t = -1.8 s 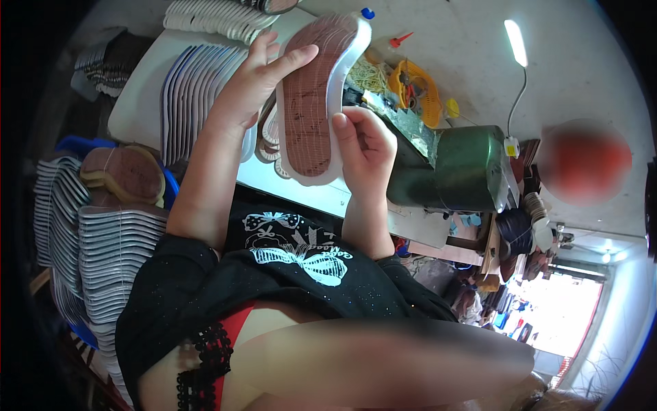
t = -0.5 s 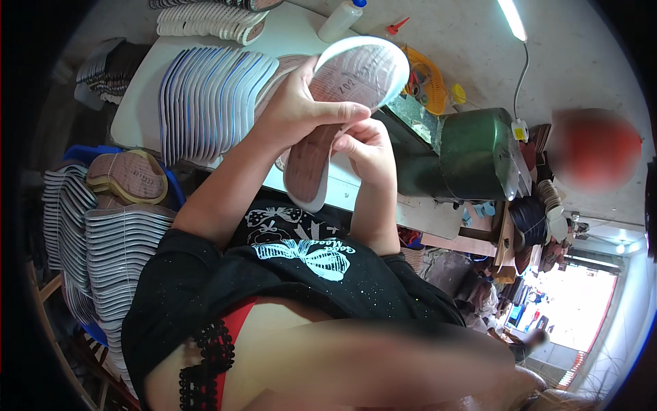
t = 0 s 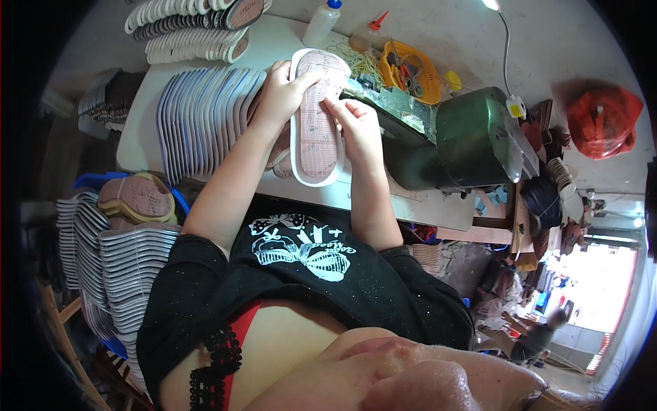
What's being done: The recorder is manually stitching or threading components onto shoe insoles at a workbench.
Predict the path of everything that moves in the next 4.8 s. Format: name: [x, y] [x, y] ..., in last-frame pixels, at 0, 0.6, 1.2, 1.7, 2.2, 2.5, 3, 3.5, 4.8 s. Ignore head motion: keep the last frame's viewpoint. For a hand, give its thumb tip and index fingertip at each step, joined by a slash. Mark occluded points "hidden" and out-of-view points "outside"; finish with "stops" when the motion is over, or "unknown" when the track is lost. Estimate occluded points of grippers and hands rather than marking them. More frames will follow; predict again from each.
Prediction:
pink insole with white edging: [316, 117] [339, 91] [332, 78] [309, 72] [295, 108] [303, 118] [330, 105] [332, 89] [296, 99]
left hand: [318, 73]/[315, 71] [336, 53]/[328, 52] [341, 67]/[339, 60] [334, 71]/[319, 71] [332, 84]/[313, 86] [340, 80]/[320, 86] [341, 65]/[316, 70] [346, 75]/[342, 76] [332, 77]/[310, 81]
right hand: [330, 102]/[323, 112] [338, 129]/[323, 134] [343, 88]/[321, 93] [350, 85]/[331, 82] [356, 87]/[339, 85] [351, 87]/[338, 88] [341, 116]/[332, 112] [318, 125]/[306, 125] [352, 92]/[336, 93]

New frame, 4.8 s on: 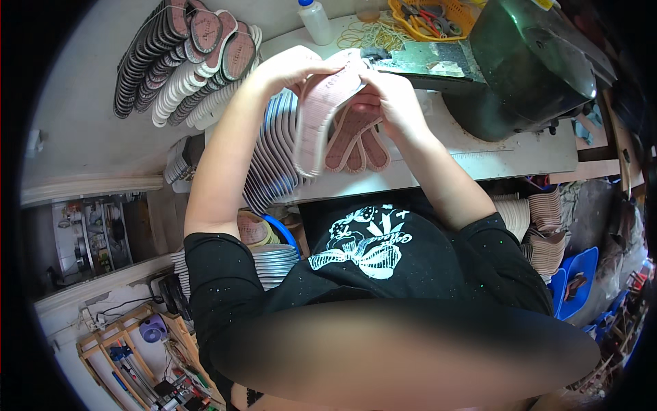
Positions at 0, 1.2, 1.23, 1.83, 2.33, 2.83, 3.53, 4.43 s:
pink insole with white edging: [320, 105] [322, 78] [321, 82] [295, 139] [303, 149] [334, 147] [319, 161] [272, 162]
left hand: [342, 67]/[328, 81] [286, 41]/[315, 52] [278, 45]/[310, 59] [280, 112]/[281, 91] [311, 127]/[305, 114] [336, 162]/[319, 137] [347, 197]/[334, 124] [328, 153]/[311, 118]
right hand: [363, 73]/[352, 80] [343, 86]/[338, 103] [343, 84]/[337, 102] [326, 89]/[328, 138] [330, 103]/[332, 118] [347, 131]/[348, 140] [351, 155]/[346, 129] [343, 119]/[360, 124]

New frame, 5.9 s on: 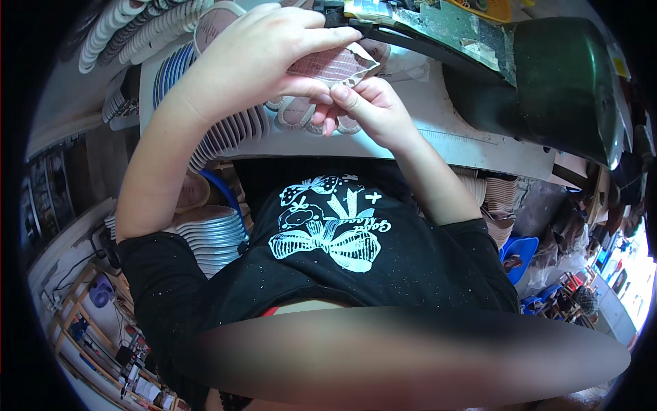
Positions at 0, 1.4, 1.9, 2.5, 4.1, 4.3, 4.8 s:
pink insole with white edging: [298, 57] [291, 14] [285, 31] [276, 150] [269, 43] stops
pink insole with white edging: hidden hidden hidden hidden [261, 69] [272, 69] [324, 115]
left hand: [323, 79]/[361, 28] outside/[318, 1] [283, 30]/[268, 16] [285, 177]/[259, 124] [254, 74]/[240, 67] [265, 80]/[238, 70] [277, 43]/[315, 22]
right hand: [336, 90]/[318, 104] [363, 14]/[327, 36] [356, 55]/[336, 84] [321, 182]/[331, 166] [275, 94]/[292, 99] [301, 79]/[315, 91] [395, 108]/[336, 82]

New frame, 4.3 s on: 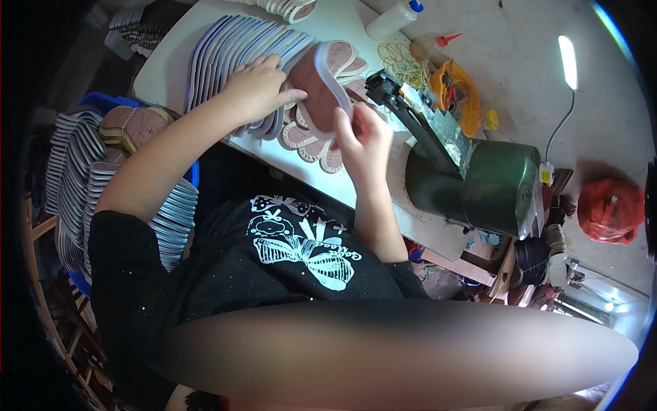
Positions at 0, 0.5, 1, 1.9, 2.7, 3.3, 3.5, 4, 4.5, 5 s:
pink insole with white edging: [323, 90] [376, 143] [398, 130] [369, 122] [393, 105] [397, 77] [388, 80] [371, 58] [349, 84] [357, 108]
left hand: [297, 94]/[279, 71] [404, 91]/[404, 90] [417, 149]/[415, 120] [384, 89]/[380, 76] [407, 71]/[384, 60] [421, 56]/[417, 31] [397, 79]/[392, 69] [394, 78]/[372, 66] [392, 87]/[368, 85] [401, 86]/[373, 89]
right hand: [340, 112]/[340, 126] [418, 160]/[382, 128] [408, 158]/[405, 136] [377, 135]/[372, 146] [410, 129]/[399, 130] [399, 98]/[383, 91] [412, 97]/[389, 88] [417, 97]/[385, 92] [412, 100]/[387, 97] [412, 100]/[393, 98]

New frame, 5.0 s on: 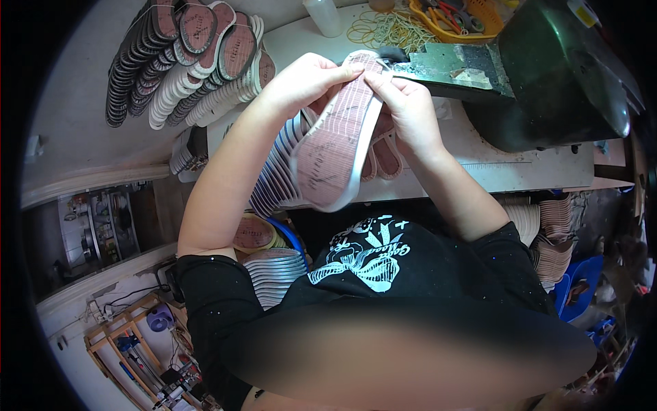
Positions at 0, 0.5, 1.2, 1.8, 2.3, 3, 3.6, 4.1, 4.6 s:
pink insole with white edging: [344, 125] [376, 105] [361, 86] [347, 75] [320, 83] [332, 118] [368, 112] [371, 91] [307, 125]
left hand: [361, 69]/[349, 93] [362, 49]/[337, 79] [361, 70]/[364, 63] [348, 60]/[346, 51] [333, 68]/[323, 70] [344, 82]/[332, 89] [361, 86]/[343, 111] [357, 63]/[351, 70] [277, 102]/[303, 82]
right hand: [376, 74]/[363, 88] [384, 129]/[378, 126] [364, 136]/[357, 128] [367, 87]/[354, 83] [375, 75]/[354, 88] [378, 70]/[364, 80] [365, 105]/[364, 111] [384, 113]/[376, 119] [334, 109]/[310, 164]

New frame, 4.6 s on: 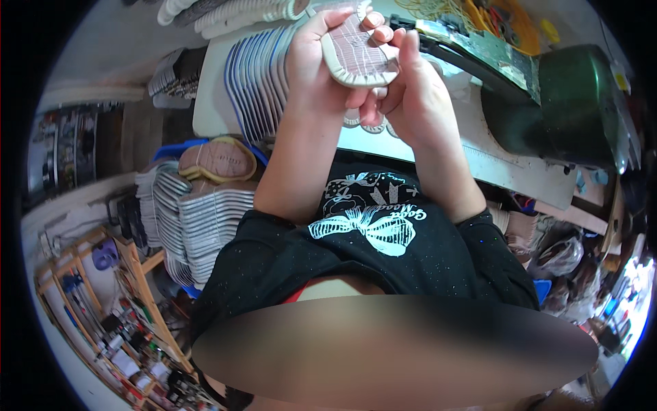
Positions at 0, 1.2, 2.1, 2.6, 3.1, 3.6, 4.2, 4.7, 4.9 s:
pink insole with white edging: [359, 46] [344, 76] [272, 86] [267, 107] [255, 127] [275, 59] [268, 49] [266, 42] [271, 33]
left hand: [337, 13]/[375, 6] [338, 38]/[370, 26] [308, 122]/[329, 93] [364, 141]/[378, 114] [381, 139]/[386, 92] [373, 63]/[380, 38] [381, 64]/[386, 53] [370, 56]/[374, 51] [375, 60]/[379, 52]
right hand: [418, 36]/[363, 78] [355, 127]/[356, 115] [378, 127]/[393, 96] [405, 122]/[417, 95] [392, 109]/[414, 83] [414, 82]/[408, 67] [400, 83]/[416, 86] [389, 79]/[389, 77] [397, 72]/[401, 69]

